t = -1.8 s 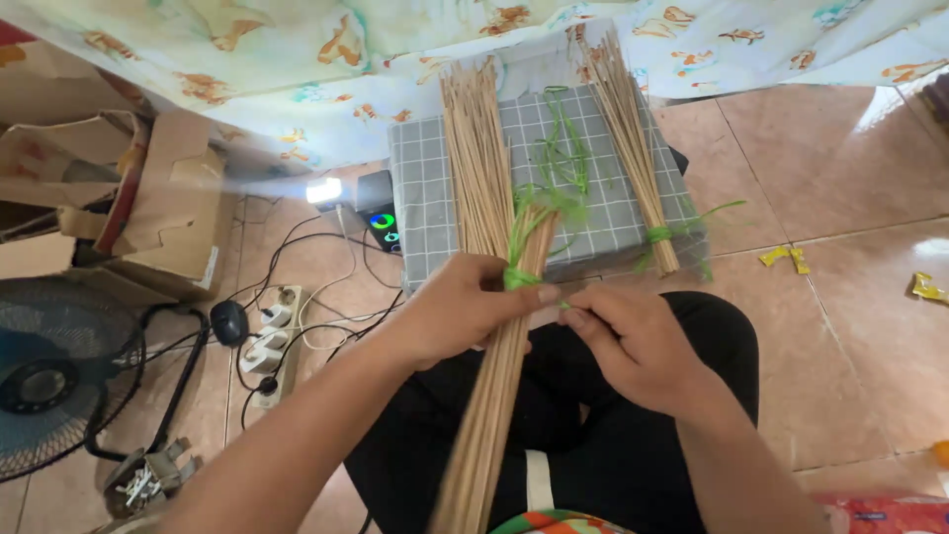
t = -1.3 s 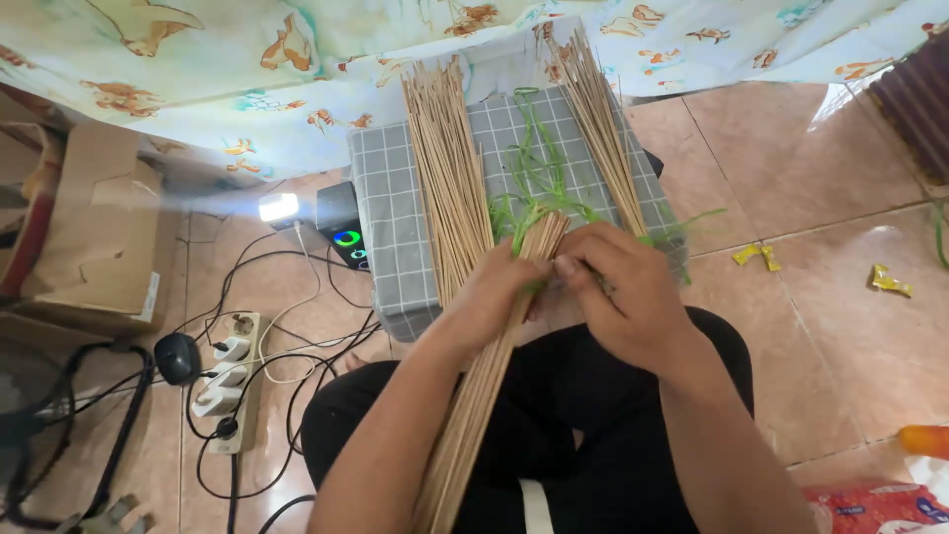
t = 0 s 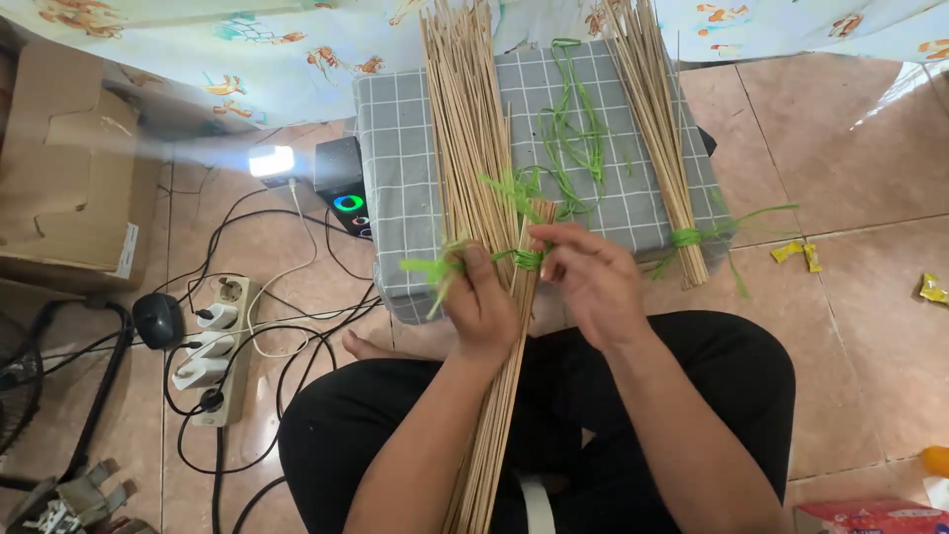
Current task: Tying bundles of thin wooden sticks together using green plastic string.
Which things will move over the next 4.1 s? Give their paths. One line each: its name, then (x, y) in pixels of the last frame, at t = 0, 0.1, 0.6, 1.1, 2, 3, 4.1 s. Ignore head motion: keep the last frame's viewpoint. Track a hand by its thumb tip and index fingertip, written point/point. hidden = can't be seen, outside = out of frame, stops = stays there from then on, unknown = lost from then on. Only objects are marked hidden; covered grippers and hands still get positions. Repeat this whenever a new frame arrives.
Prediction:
green plastic string: (522, 258) (519, 257) (533, 278) (541, 267) (527, 267) (547, 256) (532, 267)
left hand: (472, 249)/(495, 277) (494, 255)/(506, 283) (516, 287)/(515, 218) (505, 254)/(505, 269) (524, 236)/(523, 265) (536, 267)/(541, 251) (523, 253)/(524, 271)
right hand: (568, 243)/(533, 229) (534, 269)/(523, 234) (519, 264)/(509, 257) (508, 286)/(519, 271) (509, 308)/(516, 285) (546, 229)/(538, 240) (523, 278)/(541, 241)

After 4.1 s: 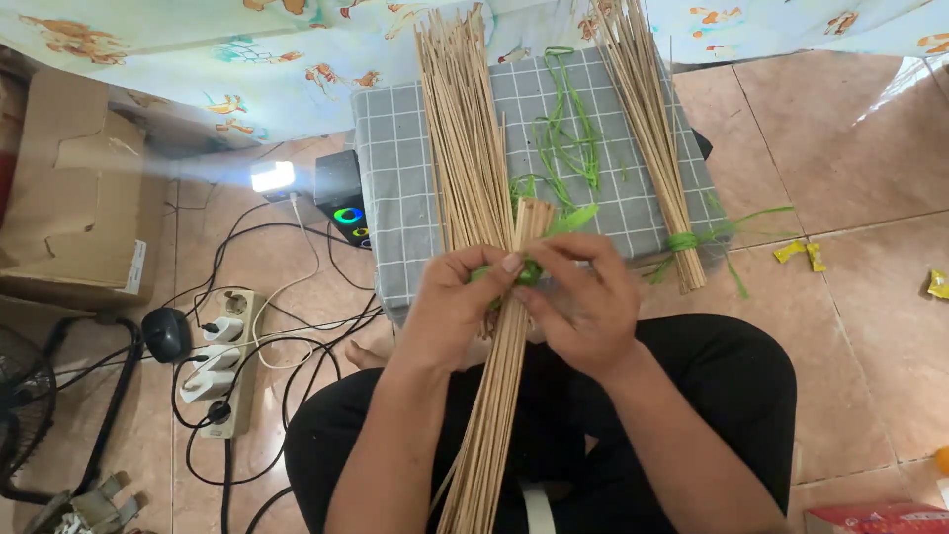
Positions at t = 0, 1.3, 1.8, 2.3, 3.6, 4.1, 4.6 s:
bundle of thin wooden sticks: (498, 371) (479, 372) (481, 381) (679, 211) (641, 132) (640, 137) (628, 151)
green plastic string: (526, 270) (506, 266) (506, 269) (790, 223) (632, 261) (645, 266) (658, 249)
left hand: (517, 257)/(520, 274) (465, 235)/(464, 260) (465, 238)/(486, 260) (358, 207)/(381, 197) (459, 219)/(452, 214) (464, 236)/(441, 217) (476, 243)/(436, 206)
right hand: (517, 281)/(534, 245) (589, 276)/(595, 305) (505, 292)/(496, 294) (805, 257)/(827, 232) (635, 207)/(672, 158) (633, 202)/(689, 149) (497, 278)/(525, 219)

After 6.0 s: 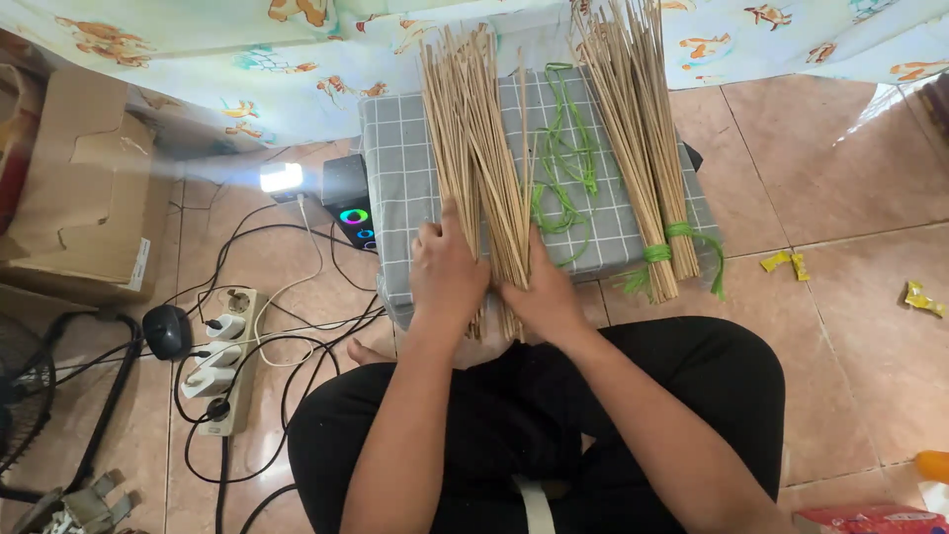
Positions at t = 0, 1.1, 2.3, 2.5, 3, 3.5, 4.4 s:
bundle of thin wooden sticks: (451, 178) (445, 185) (444, 210) (428, 205) (453, 181) (679, 177) (413, 125)
left hand: (475, 262)/(444, 201) (460, 255)/(419, 193) (468, 239)/(463, 240) (461, 240)/(453, 244) (501, 254)/(471, 221) (565, 329)/(571, 271) (446, 189)/(434, 171)
right hand: (502, 284)/(532, 223) (501, 271)/(546, 220) (509, 279)/(539, 223) (511, 279)/(535, 223) (530, 266)/(553, 215) (608, 226)/(598, 171) (643, 190)/(641, 175)

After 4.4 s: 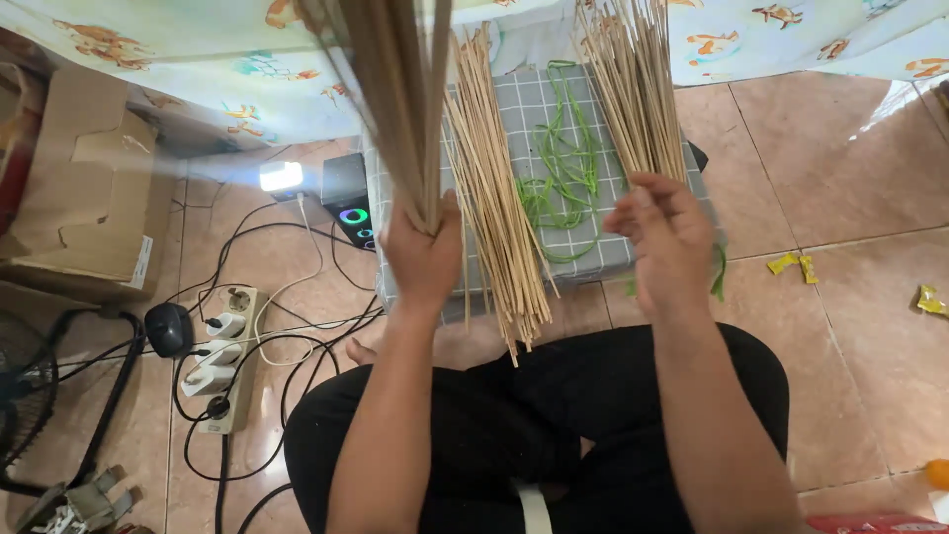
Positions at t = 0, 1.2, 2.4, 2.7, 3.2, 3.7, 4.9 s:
bundle of thin wooden sticks: (408, 133) (322, 141) (318, 125) (334, 121) (546, 138) (384, 142) (259, 151)
green plastic string: (553, 208) (553, 208) (553, 208) (553, 215) (568, 212) (518, 176) (503, 220)
loose green plastic strings: (571, 131) (571, 131) (571, 131) (571, 131) (571, 131) (570, 131) (591, 130)
left hand: (441, 197)/(430, 179) (480, 216)/(478, 222) (426, 194)/(416, 182) (430, 204)/(430, 182) (544, 244)/(513, 187) (439, 200)/(443, 216) (353, 197)/(363, 215)
right hand: (641, 196)/(638, 180) (490, 304)/(503, 209) (592, 218)/(598, 192) (567, 269)/(569, 258) (615, 211)/(605, 211) (617, 179)/(604, 168) unknown

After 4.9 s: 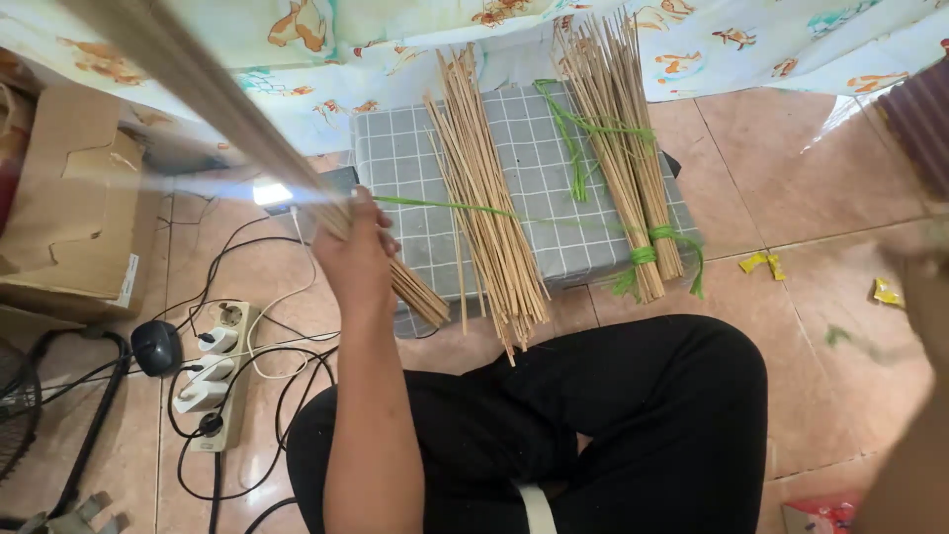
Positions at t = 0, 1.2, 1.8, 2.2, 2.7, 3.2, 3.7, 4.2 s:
bundle of thin wooden sticks: (267, 148) (342, 136) (345, 156) (351, 168) (414, 235) (331, 394) (456, 464) (576, 362)
green plastic string: (504, 212) (588, 302) (673, 358) (669, 361) (727, 399) (582, 275) (603, 337) (597, 360)
left hand: (357, 193)/(367, 211) (428, 190)/(425, 193) (456, 204)/(474, 228) (454, 212)/(476, 255) (555, 321)/(584, 267) (482, 359)/(520, 263) (597, 456)/(578, 365) (589, 393)/(582, 365)

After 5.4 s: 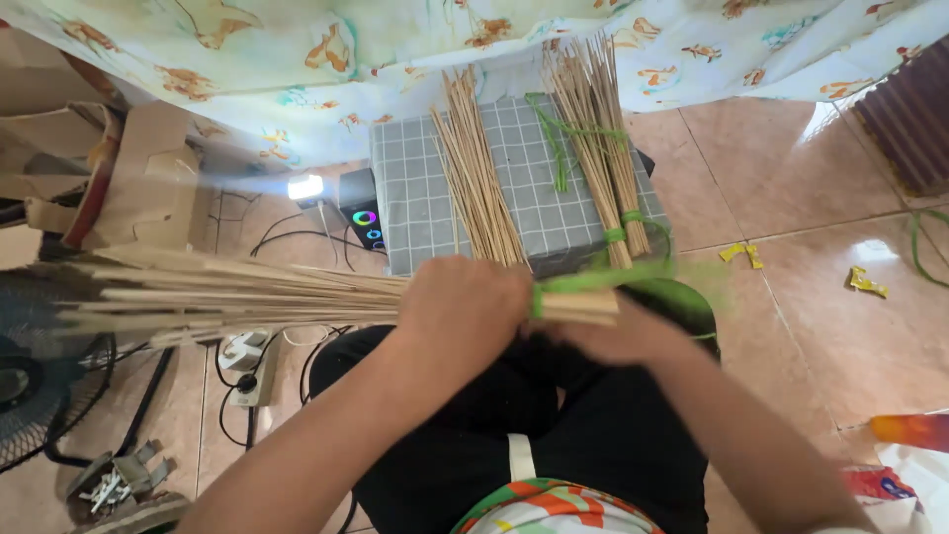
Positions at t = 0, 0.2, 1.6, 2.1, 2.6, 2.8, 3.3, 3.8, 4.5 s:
bundle of thin wooden sticks: (341, 300) (304, 301) (350, 311) (365, 322) (337, 317) (396, 358) (494, 369) (479, 337) (480, 327)
green plastic string: (556, 294) (525, 280) (570, 338) (572, 350) (571, 333) (544, 303) (557, 268) (530, 247) (501, 246)
left hand: (492, 284)/(497, 295) (478, 269)/(483, 279) (531, 310)/(520, 319) (521, 322)/(521, 337) (517, 313)/(520, 328) (565, 337)/(526, 309) (573, 287)/(552, 273) (523, 209)/(532, 246) (478, 211)/(493, 239)
right hand: (550, 328)/(535, 325) (545, 359)/(540, 363) (582, 294)/(571, 290) (589, 302)/(581, 298) (615, 312)/(625, 325) (567, 332)/(544, 329) (580, 272)/(574, 286) (522, 241)/(536, 253) (537, 227)/(529, 235)

